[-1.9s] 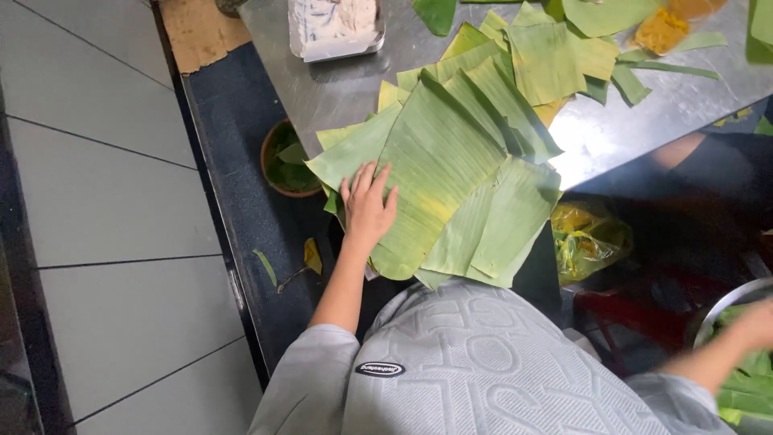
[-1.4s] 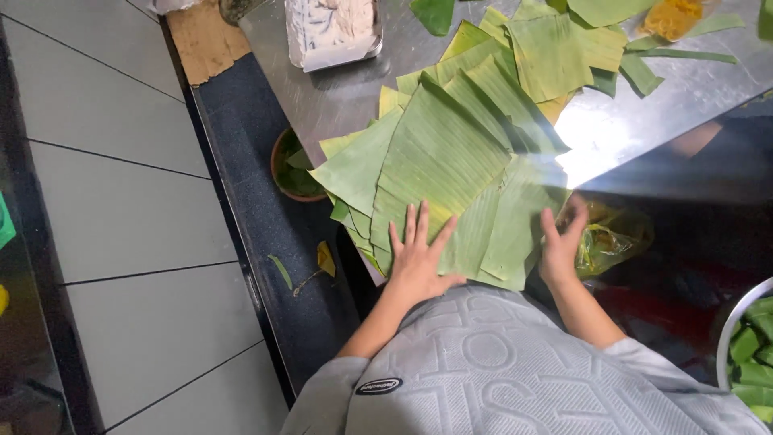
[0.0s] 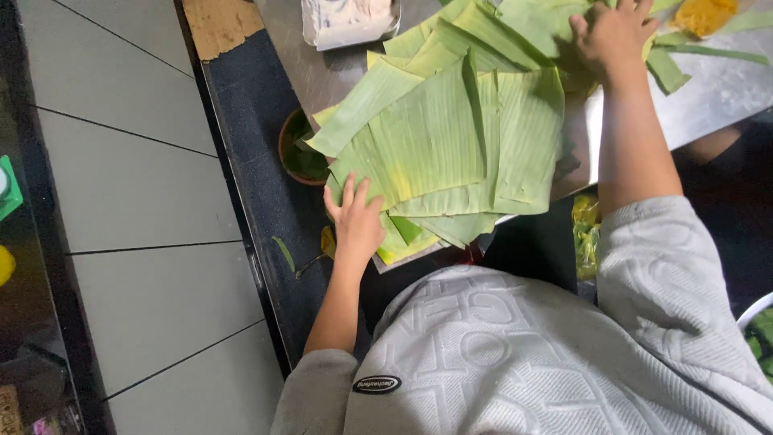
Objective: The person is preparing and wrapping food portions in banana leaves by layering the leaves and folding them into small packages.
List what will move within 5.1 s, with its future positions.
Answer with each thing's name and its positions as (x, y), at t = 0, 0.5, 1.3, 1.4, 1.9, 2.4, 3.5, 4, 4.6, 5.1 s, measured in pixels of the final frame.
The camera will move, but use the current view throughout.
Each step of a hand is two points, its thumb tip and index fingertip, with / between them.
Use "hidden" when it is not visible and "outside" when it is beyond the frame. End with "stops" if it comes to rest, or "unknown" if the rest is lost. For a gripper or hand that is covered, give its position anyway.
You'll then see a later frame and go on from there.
large rounded banana leaf: (417, 143) (407, 143) (407, 143) (407, 143) (403, 147) (403, 140) (429, 130) (404, 107) stops
small pale banana leaf piece: (537, 24) (542, 19) (528, 14) (522, 12) (537, 14) (434, 161) (456, 171) (450, 177) (445, 173) (451, 171)
left hand: (371, 225)/(381, 206) (453, 198)/(441, 161) (439, 200)/(437, 180) (438, 199)/(436, 180) (435, 200)/(438, 185) (422, 196)/(426, 200) (414, 180)/(417, 166) (398, 184)/(397, 185) (447, 199)/(426, 154) (419, 189)/(424, 142)
right hand: (573, 14)/(591, 17) (568, 18)/(585, 21) (562, 54)/outside (547, 42)/(530, 8) (552, 44)/(544, 35) (480, 165)/(464, 142) (499, 197)/(503, 196) (433, 206)/(429, 177) (442, 193)/(440, 191) (458, 203)/(463, 184)

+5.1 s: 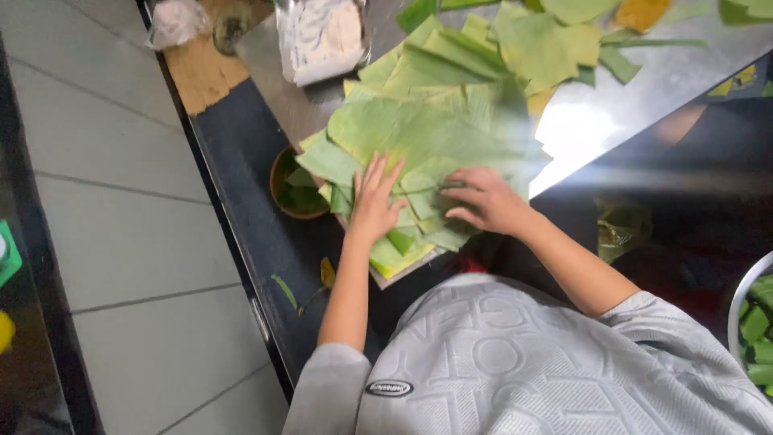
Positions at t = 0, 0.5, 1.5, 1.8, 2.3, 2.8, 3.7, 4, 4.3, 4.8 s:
square banana leaf with filling: (580, 8) outside (409, 168) (415, 172) (415, 172) (432, 181) (425, 164) (427, 162) (431, 168) (433, 168)
left hand: (405, 205)/(404, 160) (434, 231)/(427, 212) (418, 225)/(430, 206) (425, 234)/(404, 235) (395, 226)/(394, 215) (404, 236)/(401, 237) (415, 162)/(415, 160) (418, 169)/(418, 167) (419, 182)/(417, 166) (423, 183)/(417, 165)
right hand: (443, 213)/(446, 194) (510, 49)/(520, 40) (456, 221)/(441, 204) (467, 226)/(454, 212) (456, 208)/(447, 190) (462, 199)/(461, 202) (418, 173)/(418, 165) (412, 187)/(422, 174) (421, 203)/(427, 179) (429, 199)/(430, 180)

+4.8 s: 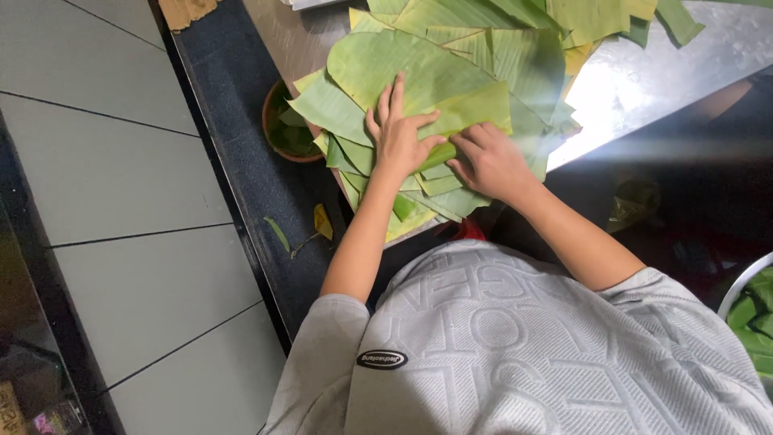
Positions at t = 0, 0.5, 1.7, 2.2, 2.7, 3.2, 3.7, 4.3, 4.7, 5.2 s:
square banana leaf with filling: (457, 126) (452, 127) (452, 128) (453, 133) (453, 131) (630, 163) (543, 130) (455, 126) stops
left hand: (442, 140)/(438, 118) (458, 161)/(456, 140) (442, 172)/(457, 147) (430, 159)/(441, 145) (416, 141)/(417, 135) (444, 154)/(442, 156) (508, 175)/(515, 158) (488, 160)/(473, 119) (466, 165)/(452, 126) (456, 173)/(455, 129)
right hand: (447, 161)/(451, 139) (459, 162)/(457, 142) (467, 162)/(466, 145) (476, 154)/(472, 140) (490, 128)/(489, 113) (618, 196)/(631, 167) (528, 164)/(540, 129) (482, 163)/(480, 116) (464, 166)/(481, 118) (463, 159)/(459, 122)

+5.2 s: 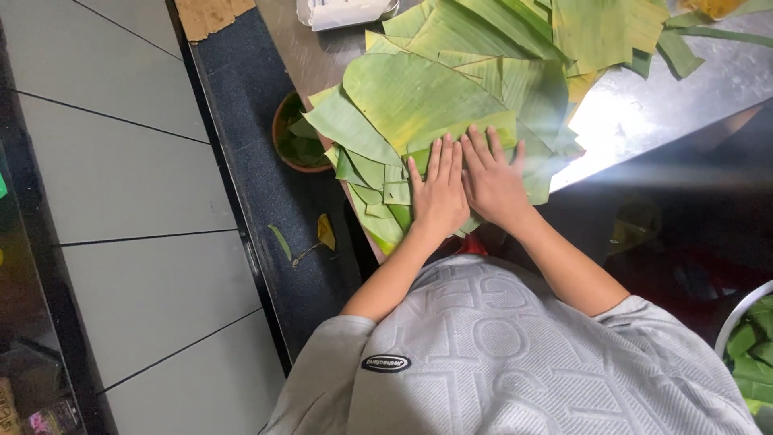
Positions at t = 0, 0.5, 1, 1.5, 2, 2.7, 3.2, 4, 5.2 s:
left hand: (458, 187)/(458, 145) (460, 186)/(457, 144) (450, 188)/(433, 150) (451, 192)/(431, 151) (446, 191)/(419, 151) (447, 190)/(423, 151) (478, 183)/(473, 140) (463, 181)/(444, 141) (470, 206)/(459, 186)
right hand: (465, 173)/(463, 138) (462, 171)/(461, 138) (458, 174)/(475, 135) (431, 190)/(448, 143) (468, 176)/(494, 129) (465, 175)/(489, 132) (480, 173)/(477, 139) (465, 181)/(455, 142) (463, 163)/(459, 138)

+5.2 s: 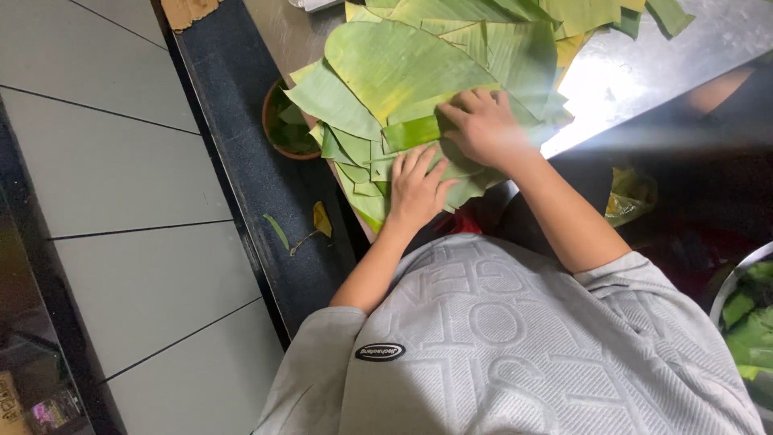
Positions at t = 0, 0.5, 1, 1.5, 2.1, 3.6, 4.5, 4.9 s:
large rounded banana leaf: (413, 75) (413, 75) (413, 75) (413, 75) (413, 75) (406, 89) (403, 86) (402, 101)
square banana leaf with filling: (435, 124) (436, 131) (438, 160) (434, 158) (430, 154) (427, 145) (427, 141) hidden
left hand: (459, 180)/(447, 160) (430, 169)/(431, 161) (420, 157)/(418, 157) (415, 155)/(412, 152) (434, 189)/(434, 183) (423, 149)/(423, 142) (423, 135)/(420, 127) (419, 140)/(418, 133)
right hand: (451, 137)/(446, 111) (453, 145)/(447, 122) (443, 152)/(443, 149) (446, 172)/(442, 148) (450, 167)/(442, 144) (441, 154)/(433, 135) (433, 153)/(433, 130) (435, 139)/(437, 124)

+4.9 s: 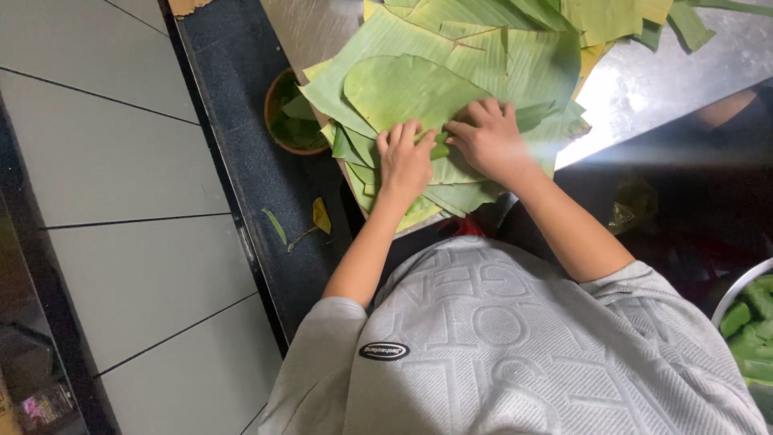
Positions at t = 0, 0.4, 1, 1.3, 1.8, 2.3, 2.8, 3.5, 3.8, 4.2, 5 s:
large rounded banana leaf: (425, 104) (431, 106) (427, 107) (426, 106) (423, 103) (419, 102) (413, 100) (409, 101) stops
left hand: (432, 143)/(432, 135) (431, 146)/(445, 128) (423, 142)/(443, 128) (424, 143)/(442, 127) (427, 145)/(441, 128) (428, 147)/(443, 128) (429, 151)/(441, 142) (434, 153)/(455, 138) (447, 155)/(453, 147) (442, 155)/(460, 140) (447, 159)/(456, 147)
right hand: (449, 141)/(452, 127) (470, 159)/(468, 148) (483, 121)/(490, 136) (488, 116)/(498, 123) (479, 112)/(505, 115) (473, 116)/(490, 125) (442, 155)/(469, 109) (447, 163)/(461, 117) (454, 161)/(459, 122) (458, 164)/(455, 131) (455, 141)/(455, 108)

